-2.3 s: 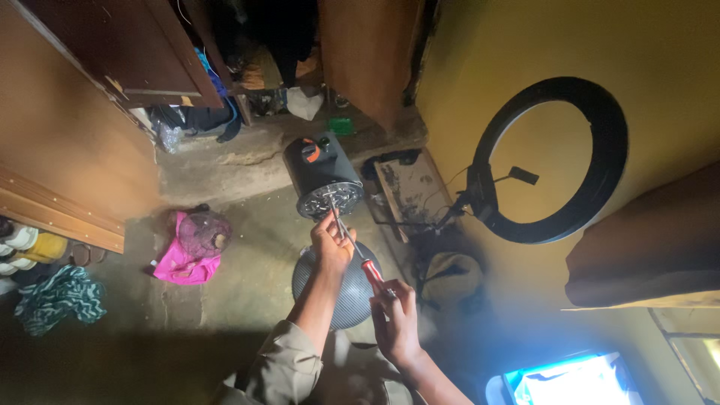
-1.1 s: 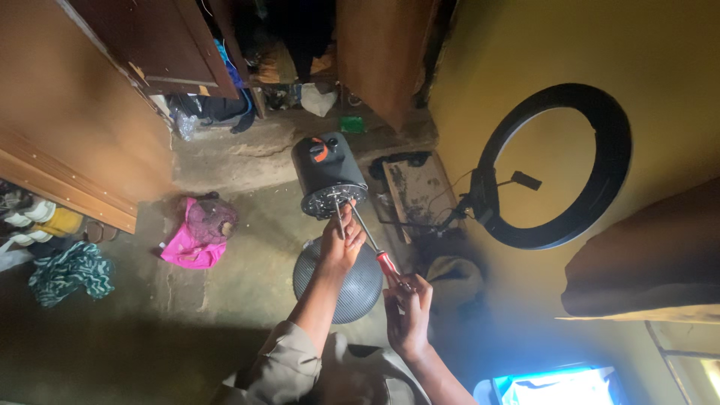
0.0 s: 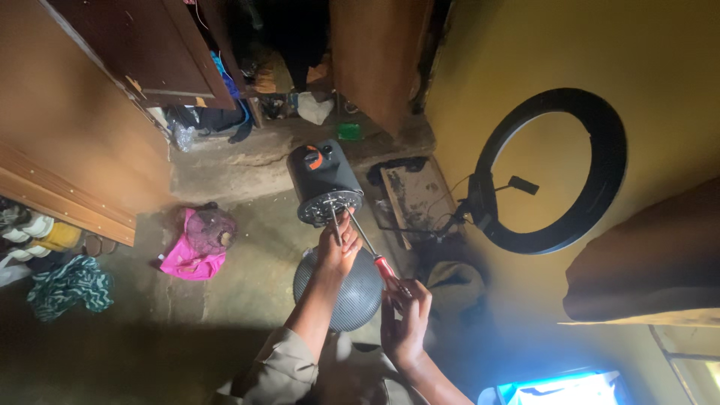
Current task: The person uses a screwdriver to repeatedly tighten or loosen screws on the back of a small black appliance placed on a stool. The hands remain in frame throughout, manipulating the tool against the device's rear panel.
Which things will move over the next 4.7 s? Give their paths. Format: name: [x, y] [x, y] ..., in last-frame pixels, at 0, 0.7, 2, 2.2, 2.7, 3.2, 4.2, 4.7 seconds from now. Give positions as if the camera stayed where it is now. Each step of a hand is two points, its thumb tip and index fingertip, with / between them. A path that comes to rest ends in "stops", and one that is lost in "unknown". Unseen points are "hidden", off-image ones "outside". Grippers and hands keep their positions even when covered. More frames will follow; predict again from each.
red-handled screwdriver: [379, 261] [377, 262] [364, 254] [363, 250] [363, 249] [358, 252] [365, 249] [367, 248]
left hand: [344, 213]/[353, 210] [344, 213]/[350, 210] [331, 211]/[344, 213] [317, 214]/[332, 213] [330, 213]/[336, 212] [333, 212]/[334, 215] [338, 216]/[341, 212] [338, 216]/[343, 209]
right hand: [386, 296]/[393, 288] [380, 297]/[388, 290] [371, 289]/[377, 272] [365, 291]/[378, 276] [371, 294]/[372, 277] [360, 294]/[356, 285] [370, 284]/[380, 277] [372, 284]/[390, 276]

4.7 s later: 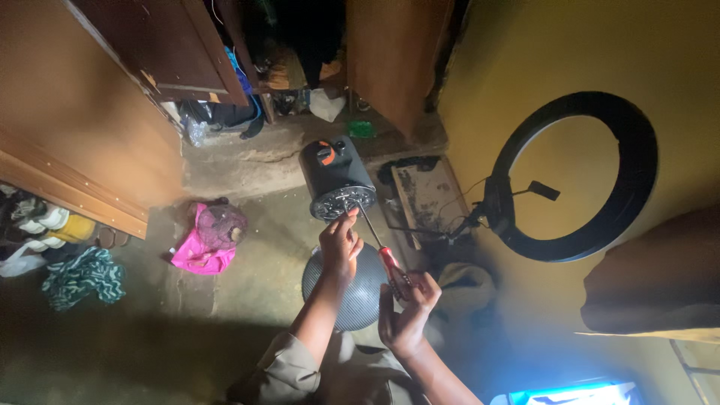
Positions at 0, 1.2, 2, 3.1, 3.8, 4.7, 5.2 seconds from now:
left hand: [352, 218]/[357, 210] [352, 217]/[355, 208] [353, 221]/[353, 213] [351, 225]/[348, 215] [359, 238]/[374, 247] [371, 233]/[381, 248] [369, 229]/[376, 243]
right hand: [388, 288]/[407, 280] [391, 287]/[408, 278] [396, 296]/[403, 284] [385, 299]/[394, 292] [382, 304]/[384, 295] [392, 290]/[396, 285] [388, 296]/[405, 290]

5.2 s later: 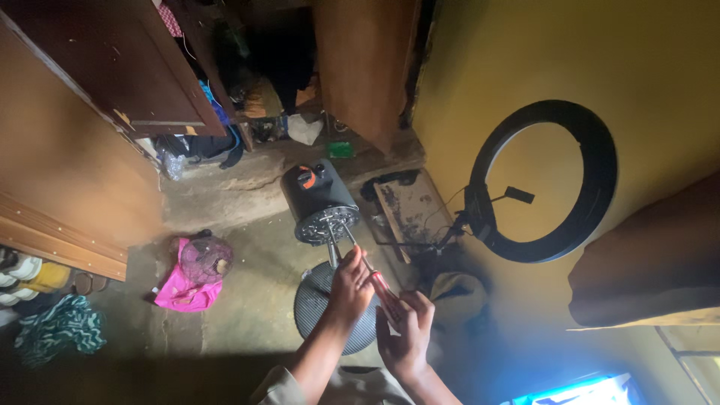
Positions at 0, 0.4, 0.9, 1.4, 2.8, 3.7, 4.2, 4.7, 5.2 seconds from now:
red-handled screwdriver: [375, 275] [375, 275] [374, 274] [378, 274] [387, 277] [395, 280] [403, 283] [410, 282] [393, 283]
left hand: [358, 245]/[365, 258] [355, 244]/[359, 252] [350, 242]/[359, 242] [336, 233]/[349, 226] [339, 228]/[344, 227] [338, 228]/[346, 224] [337, 227]/[342, 226] [334, 245]/[339, 255] [370, 291]/[385, 281]
right hand: [382, 310]/[397, 303] [381, 306]/[395, 298] [386, 305]/[399, 292] [392, 306]/[393, 297] [398, 309]/[412, 308] [407, 309]/[419, 309] [411, 309]/[423, 303] [419, 302]/[430, 301] [421, 308]/[432, 301]

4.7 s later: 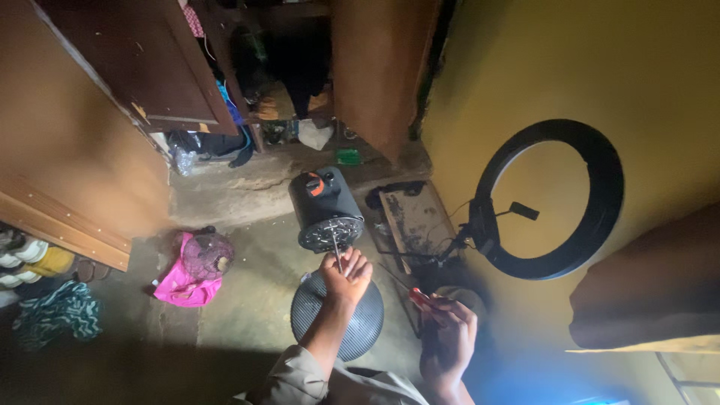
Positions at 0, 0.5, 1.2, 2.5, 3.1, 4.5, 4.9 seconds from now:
red-handled screwdriver: [414, 292] [397, 292] [361, 304] [356, 305] [359, 297] [363, 281] [358, 285]
left hand: [339, 250]/[343, 260] [373, 298]/[388, 290] [339, 255]/[352, 250] [343, 256]/[353, 248] [345, 252]/[351, 246] [342, 249]/[347, 258] [342, 249]/[351, 258]
right hand: [421, 313]/[433, 312] [424, 319]/[436, 313] [368, 338]/[370, 309] [359, 339]/[362, 315] [380, 326]/[368, 311] [365, 332]/[390, 316] [367, 328]/[373, 321]

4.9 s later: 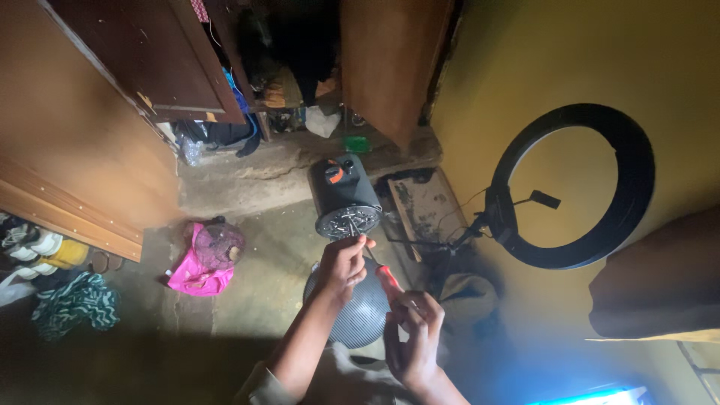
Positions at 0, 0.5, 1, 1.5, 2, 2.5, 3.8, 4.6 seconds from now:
right hand: [392, 312]/[399, 305] [392, 316]/[393, 305] [384, 316]/[392, 299] [381, 323]/[399, 304] [383, 320]/[398, 304] [383, 310]/[396, 298] [389, 310]/[400, 304] [389, 313]/[398, 298]

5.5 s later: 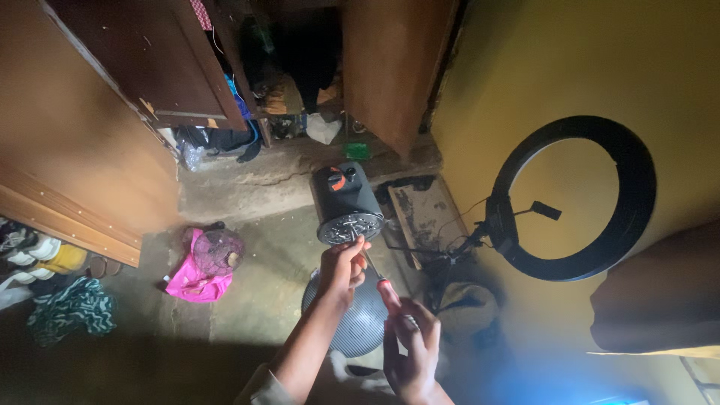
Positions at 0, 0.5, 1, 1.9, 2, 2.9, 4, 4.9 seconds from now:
left hand: [361, 241]/[366, 248] [361, 237]/[366, 246] [356, 234]/[365, 241] [335, 259]/[342, 239] [337, 269]/[343, 241] [361, 243]/[369, 254] [354, 238]/[368, 242] [351, 232]/[349, 236]
right hand: [390, 322]/[393, 312] [392, 326]/[399, 324] [389, 322]/[399, 311] [381, 325]/[391, 317] [384, 324]/[392, 316] [400, 311]/[407, 310] [405, 309]/[420, 293] [391, 334]/[392, 334]

